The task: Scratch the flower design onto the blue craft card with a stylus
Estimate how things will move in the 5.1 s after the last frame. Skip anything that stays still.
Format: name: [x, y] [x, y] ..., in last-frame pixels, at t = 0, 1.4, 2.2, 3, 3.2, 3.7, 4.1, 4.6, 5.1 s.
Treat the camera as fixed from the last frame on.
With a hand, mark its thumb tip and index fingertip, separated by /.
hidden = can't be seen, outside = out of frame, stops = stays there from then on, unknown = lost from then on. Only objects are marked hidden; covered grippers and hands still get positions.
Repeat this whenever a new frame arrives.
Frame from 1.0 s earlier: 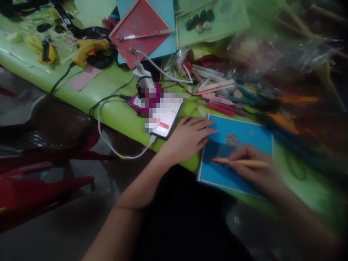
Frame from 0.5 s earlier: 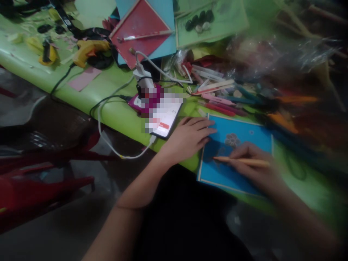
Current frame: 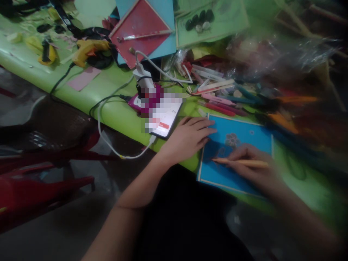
orange stylus pen: [241, 162] [241, 163] [239, 163] [238, 162] [239, 163] [240, 162] [245, 159] [244, 161] [260, 153]
right hand: [226, 161]/[231, 163] [226, 161]/[231, 164] [224, 162]/[229, 164] [224, 162]/[227, 163] [224, 162]/[228, 164] [224, 161]/[229, 162] [230, 157]/[236, 160] [228, 159]/[233, 162] [247, 148]/[252, 151]

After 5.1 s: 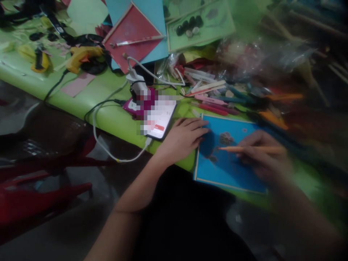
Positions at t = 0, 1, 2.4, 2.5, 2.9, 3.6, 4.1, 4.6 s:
orange stylus pen: [252, 149] [325, 134] [319, 129] [317, 129] [324, 155] [298, 175] [292, 174] [289, 174]
right hand: [239, 146]/[245, 148] [322, 119]/[312, 131] [316, 119]/[310, 127] [313, 119]/[308, 125] [314, 147]/[310, 148] [280, 164]/[284, 173] [274, 164]/[277, 171] [272, 165]/[278, 173]

